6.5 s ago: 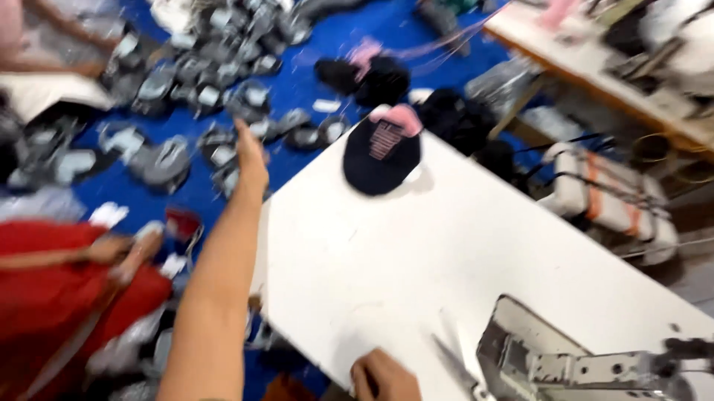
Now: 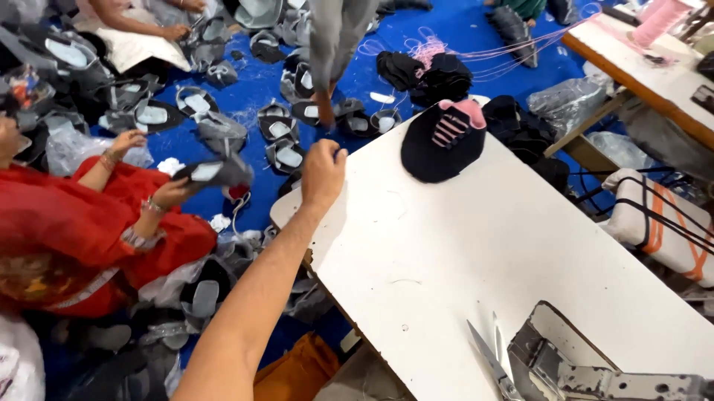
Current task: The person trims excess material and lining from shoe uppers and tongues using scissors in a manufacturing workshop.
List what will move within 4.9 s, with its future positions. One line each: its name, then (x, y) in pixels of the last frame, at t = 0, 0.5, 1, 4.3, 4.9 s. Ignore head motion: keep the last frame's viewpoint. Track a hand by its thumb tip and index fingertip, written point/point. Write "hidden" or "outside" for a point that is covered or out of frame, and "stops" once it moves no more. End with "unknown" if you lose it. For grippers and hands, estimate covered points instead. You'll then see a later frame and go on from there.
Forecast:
scissors with brass handles: (501, 376) (501, 376) (501, 376) outside (470, 370)
grey knit shoe upper: (214, 173) (214, 173) (308, 230) hidden hidden
left hand: (344, 151)/(335, 149) (298, 168)/(297, 166) (310, 235)/(331, 221) unknown

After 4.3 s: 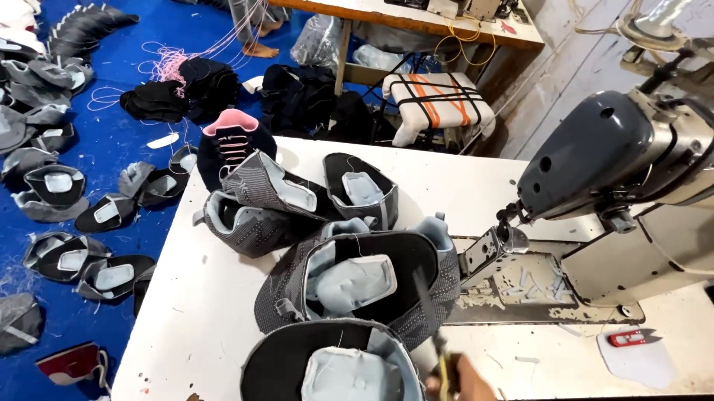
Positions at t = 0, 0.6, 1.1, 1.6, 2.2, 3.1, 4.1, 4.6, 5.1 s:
scissors with brass handles: (436, 340) (401, 340) (391, 319) outside (378, 354) (309, 387) (288, 390) (285, 385) (296, 377)
grey knit shoe upper: hidden hidden outside (218, 360) (234, 338) (223, 316) (223, 322) (220, 322) (215, 325)
right hand: (428, 373)/(443, 360) (385, 385)/(384, 360) (392, 357)/(381, 354) outside (378, 390)/(388, 378) (339, 391)/outside (318, 376)/outside (315, 379)/outside (325, 383)/outside

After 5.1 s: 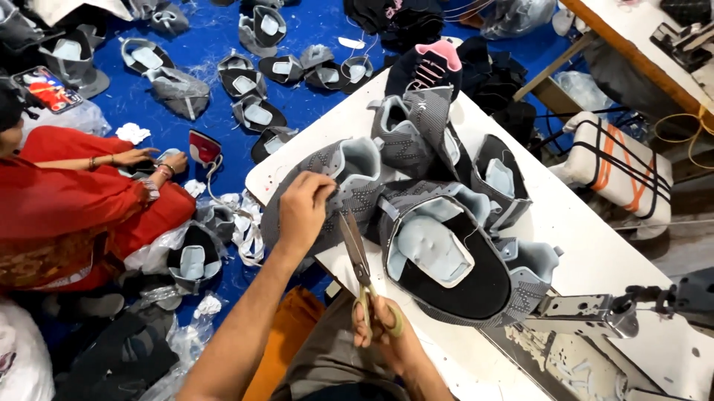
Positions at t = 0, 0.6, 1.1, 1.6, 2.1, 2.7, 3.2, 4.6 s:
scissors with brass handles: (363, 275) (358, 249) (358, 267) (354, 249) (349, 246) (385, 280) (397, 318) (381, 301)
grey knit shoe upper: (329, 194) (330, 193) (330, 191) (328, 194) (328, 192) (322, 210) (352, 215) (360, 218)
left hand: (331, 186)/(329, 182) (331, 190)/(328, 188) (333, 185)/(330, 175) (313, 183)/(310, 181) (296, 178)/(296, 180) (296, 229)/(269, 216) (351, 273)/(357, 259) (341, 234)/(341, 225)
right hand: (383, 296)/(360, 317) (370, 266)/(354, 287) (364, 289)/(356, 309) (374, 267)/(354, 290) (371, 262)/(350, 286) (382, 300)/(370, 309) (406, 356)/(385, 352) (413, 321)/(384, 348)

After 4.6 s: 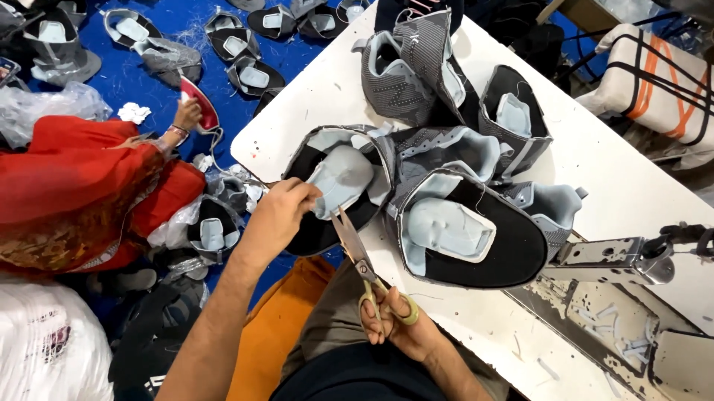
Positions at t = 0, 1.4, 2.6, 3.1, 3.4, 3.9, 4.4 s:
scissors with brass handles: (365, 270) (353, 257) (372, 241) (363, 235) (367, 248) (365, 244) (367, 261)
left hand: (316, 206)/(315, 197) (304, 194)/(302, 195) (335, 181)/(330, 179) (336, 181)/(330, 180) (331, 183)/(327, 181) (331, 185)/(326, 184) (315, 185)/(318, 173)
right hand: (398, 286)/(373, 314) (390, 263)/(369, 288) (396, 259)/(371, 284) (378, 254)/(362, 275) (386, 266)/(370, 286) (388, 264)/(372, 287) (390, 279)/(373, 302)

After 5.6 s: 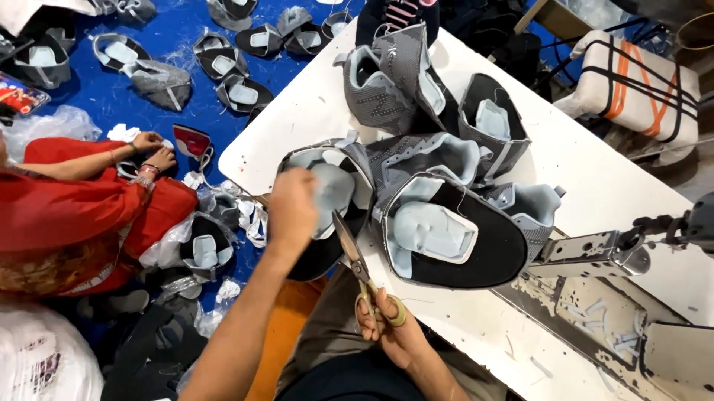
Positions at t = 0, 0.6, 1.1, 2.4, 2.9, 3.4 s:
scissors with brass handles: (360, 271) (357, 274) (355, 275) (366, 278) (365, 270) (343, 241)
grey knit shoe upper: (324, 205) (315, 207) (315, 207) (317, 182) stops
left hand: (303, 181)/(301, 178) (199, 183)/(194, 177) (248, 171)/(249, 174) (308, 211)/(294, 189) (303, 187)/(297, 187) (298, 196)/(293, 196)
right hand: (384, 288)/(364, 311) (380, 292)/(361, 312) (374, 295)/(357, 314) (391, 305)/(369, 321) (391, 293)/(367, 313) (366, 262)/(350, 283)

